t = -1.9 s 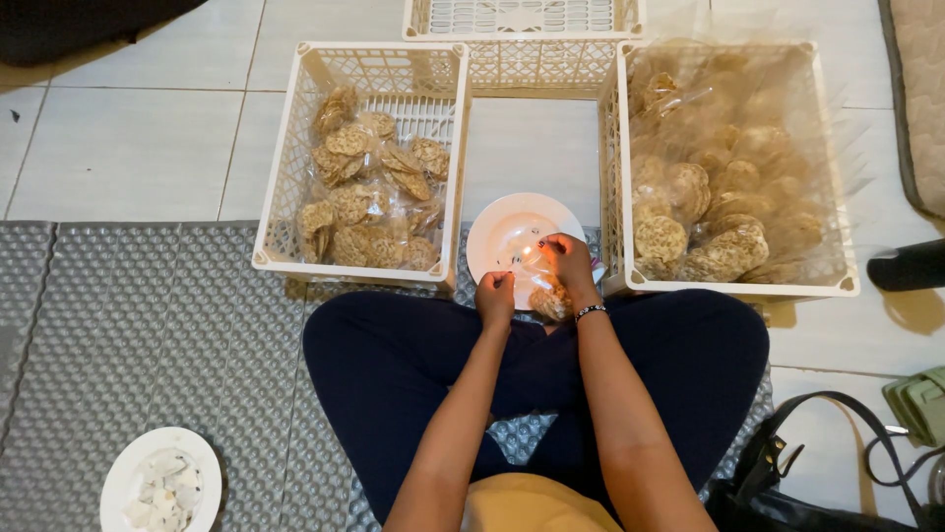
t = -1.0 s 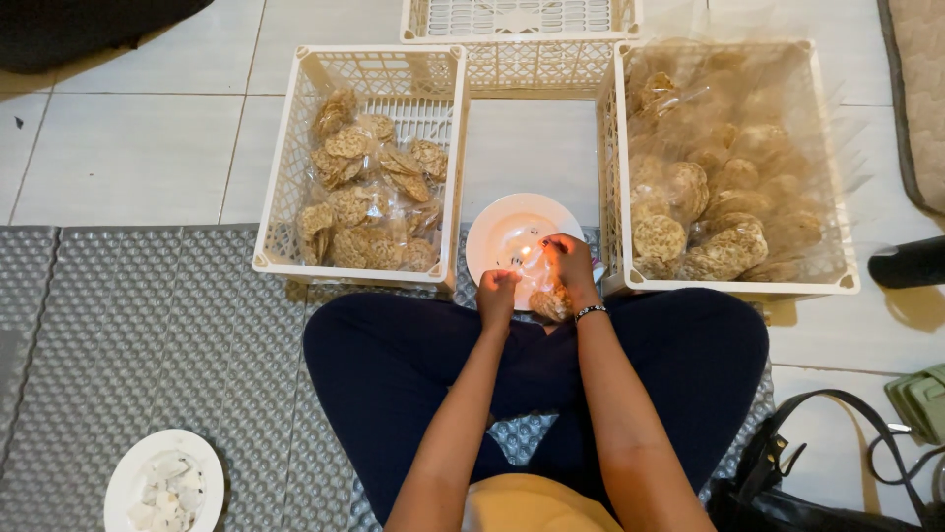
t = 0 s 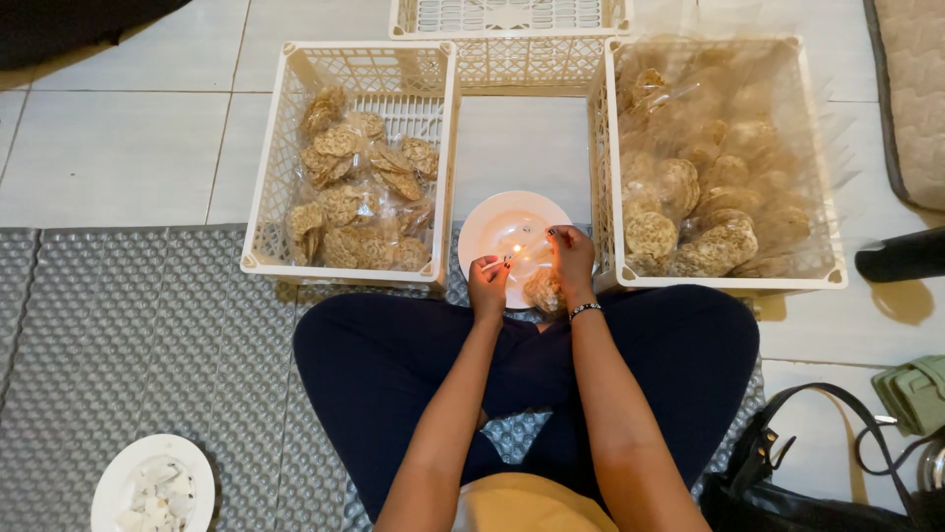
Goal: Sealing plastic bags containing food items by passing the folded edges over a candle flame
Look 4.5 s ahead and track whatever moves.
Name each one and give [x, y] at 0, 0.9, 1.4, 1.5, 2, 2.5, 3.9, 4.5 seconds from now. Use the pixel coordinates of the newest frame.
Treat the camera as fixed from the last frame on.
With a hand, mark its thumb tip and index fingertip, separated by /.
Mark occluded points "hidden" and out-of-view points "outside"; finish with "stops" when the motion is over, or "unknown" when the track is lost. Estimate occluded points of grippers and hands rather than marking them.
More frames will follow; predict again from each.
clear plastic bag of round crackers: [540, 287] [558, 327] [572, 364] [573, 364] [575, 368] [571, 370] [575, 371] [562, 372]
left hand: [507, 264]/[495, 257] [521, 323]/[518, 318] [543, 381]/[536, 361] [540, 376]/[538, 372] [550, 394]/[545, 382] [562, 411]/[506, 353] [579, 384]/[495, 320] [596, 409]/[557, 327]
right hand: [549, 231]/[548, 229] [604, 296]/[596, 298] [641, 356]/[627, 357] [643, 358]/[629, 357] [639, 369]/[628, 366] [640, 367]/[625, 362] [626, 368]/[611, 370] [621, 365]/[603, 366]

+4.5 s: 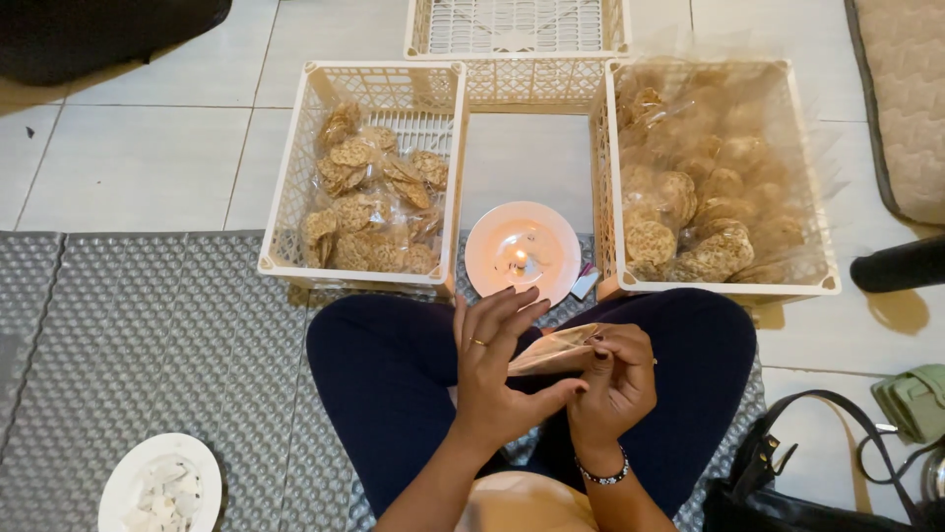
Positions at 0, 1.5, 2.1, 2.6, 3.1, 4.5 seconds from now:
clear plastic bag of round crackers: [555, 352] [537, 296] stops
left hand: [585, 382]/[550, 307] [523, 268]/[525, 272] [521, 260]/[523, 264] [519, 261]/[520, 264] [519, 262]/[520, 266] [512, 269]/[515, 273]
right hand: [608, 343]/[593, 346] [534, 249]/[532, 247] [533, 245]/[533, 245] [531, 243]/[530, 243] [528, 247]/[528, 247] [528, 254]/[529, 242]

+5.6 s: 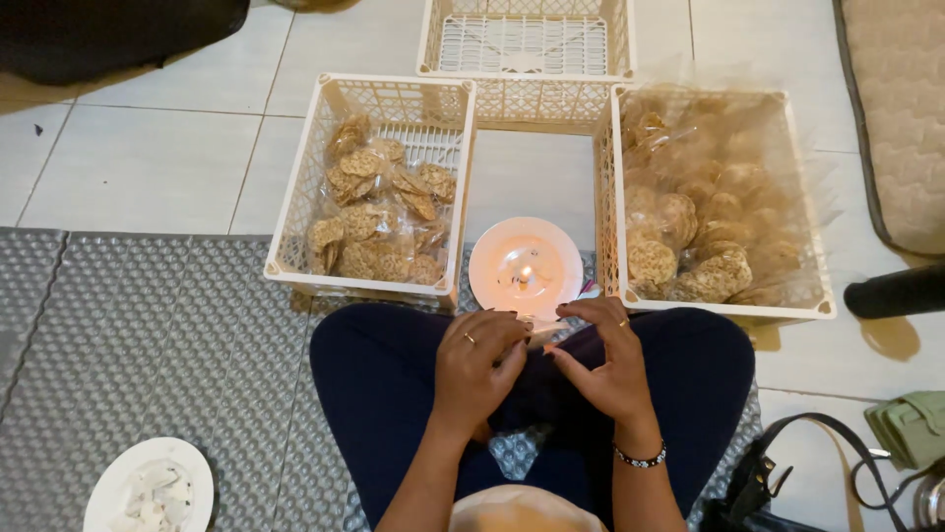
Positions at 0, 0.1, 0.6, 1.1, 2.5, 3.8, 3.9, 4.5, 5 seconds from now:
clear plastic bag of round crackers: [540, 331] [543, 341] [544, 351] [547, 354] [549, 372] [542, 363] [543, 365] [542, 327] [554, 313]
left hand: [524, 337]/[525, 335] [525, 342]/[529, 340] [529, 352]/[531, 357] [534, 359]/[537, 360] [530, 360]/[535, 361] [535, 366]/[536, 365] [535, 365]/[536, 364] [531, 315]/[534, 309] [538, 299]/[537, 292]
right hand: [546, 349]/[561, 310] [545, 351]/[557, 314] [541, 354]/[545, 346] [542, 374]/[552, 346] [569, 387]/[686, 296] [554, 363]/[590, 308] [548, 373]/[592, 304] [553, 302]/[551, 297] [559, 268]/[554, 276]

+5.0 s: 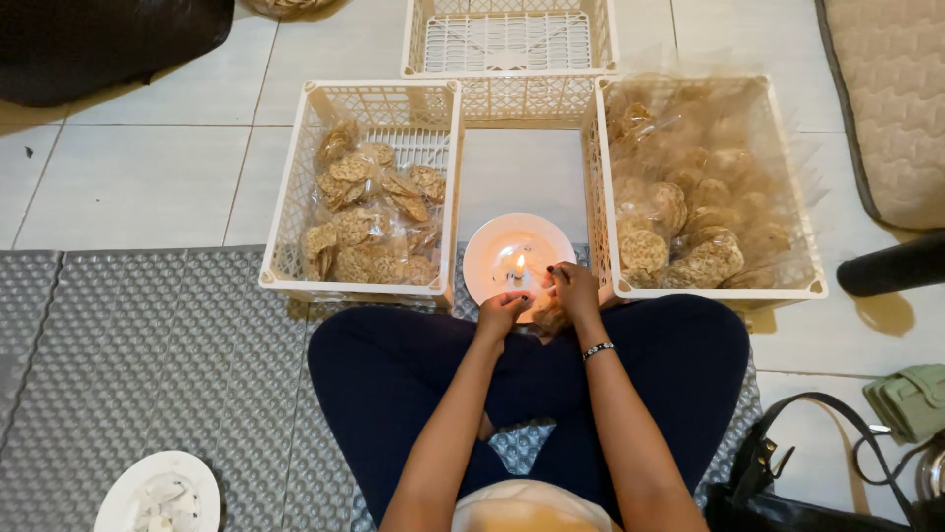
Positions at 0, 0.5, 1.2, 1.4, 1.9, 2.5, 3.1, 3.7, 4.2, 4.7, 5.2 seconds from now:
clear plastic bag of round crackers: [546, 312] [542, 310] [539, 304] [535, 302] [534, 303] [534, 303] [534, 304] [532, 321] [538, 339] [540, 347] [534, 352]
left hand: [529, 298]/[529, 292] [522, 294]/[521, 291] [513, 283]/[513, 286] [511, 281]/[509, 282] [507, 280]/[507, 278] [510, 278]/[508, 276] [510, 281]/[507, 281] [514, 313]/[507, 299] [516, 334]/[512, 327] [518, 345]/[521, 348] [521, 356]/[473, 303]
right hand: [549, 267]/[544, 275] [537, 281]/[539, 279] [534, 267]/[539, 271] [532, 267]/[538, 271] [530, 263]/[535, 268] [534, 263]/[535, 266] [532, 262]/[536, 266] [551, 298]/[549, 297] [567, 328]/[562, 329] [571, 342]/[563, 346] [563, 349]/[554, 349]

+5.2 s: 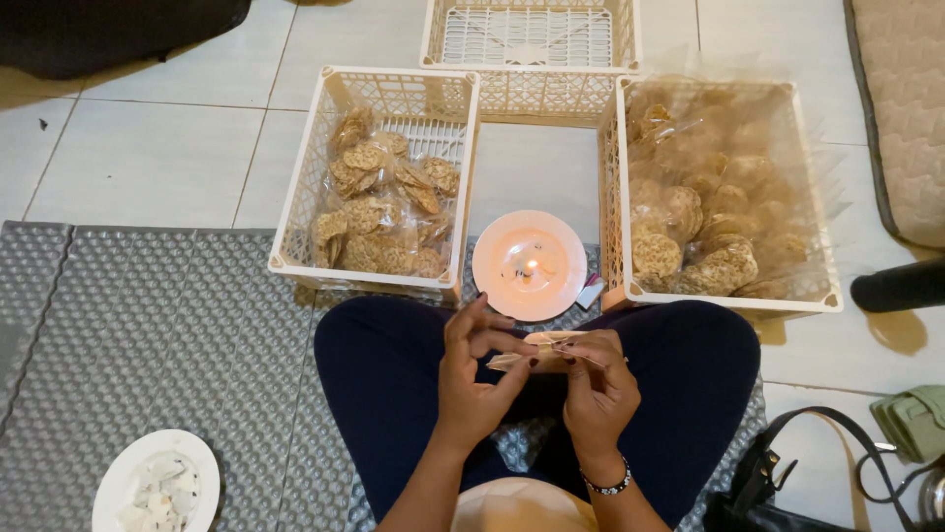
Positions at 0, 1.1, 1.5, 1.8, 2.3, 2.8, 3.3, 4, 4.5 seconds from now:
clear plastic bag of round crackers: [543, 353] [543, 353] [552, 352] [550, 353] [548, 351] [541, 353] [549, 363] [547, 382] [524, 355]
left hand: [529, 356]/[484, 301] [544, 358]/[511, 293] [544, 351]/[541, 352] [540, 349]/[522, 307] [538, 348]/[532, 353] [546, 362]/[527, 325] [530, 352]/[533, 350] [549, 361]/[546, 373] [522, 346]/[516, 351]
right hand: [573, 351]/[563, 350] [570, 348]/[563, 348] [579, 349]/[573, 345] [578, 346]/[570, 345] [578, 345]/[571, 343] [580, 340]/[575, 339] [589, 336]/[575, 342] [582, 327]/[558, 326] [598, 318]/[579, 304]

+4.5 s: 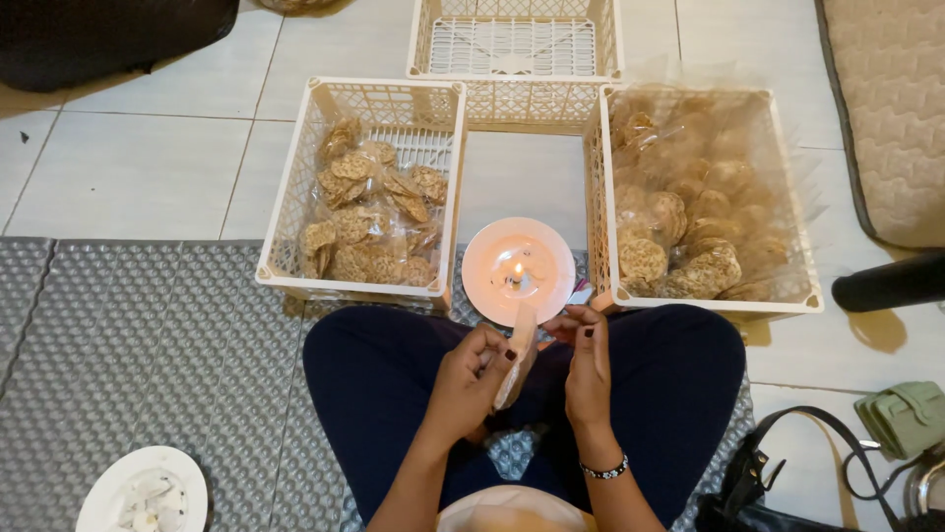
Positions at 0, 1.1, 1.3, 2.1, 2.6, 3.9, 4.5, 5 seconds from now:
clear plastic bag of round crackers: [515, 364] [374, 194] stops
clear plastic bag of round crackers: [641, 262] [641, 262] [629, 258] [583, 263] [515, 314] [497, 367] [498, 377] [512, 346]
left hand: [512, 355]/[507, 360] [412, 297]/[409, 297] [416, 296]/[413, 298] [493, 311]/[483, 279] [498, 304]/[510, 307] [486, 293]/[486, 296] [481, 297]/[485, 296] [501, 299]/[510, 288]
right hand: [587, 325]/[568, 311] [647, 239]/[656, 237] [653, 238]/[656, 238] [639, 250]/[654, 256] [591, 303]/[590, 310] [548, 300]/[543, 303] [544, 305]/[540, 307] [560, 284]/[550, 286]

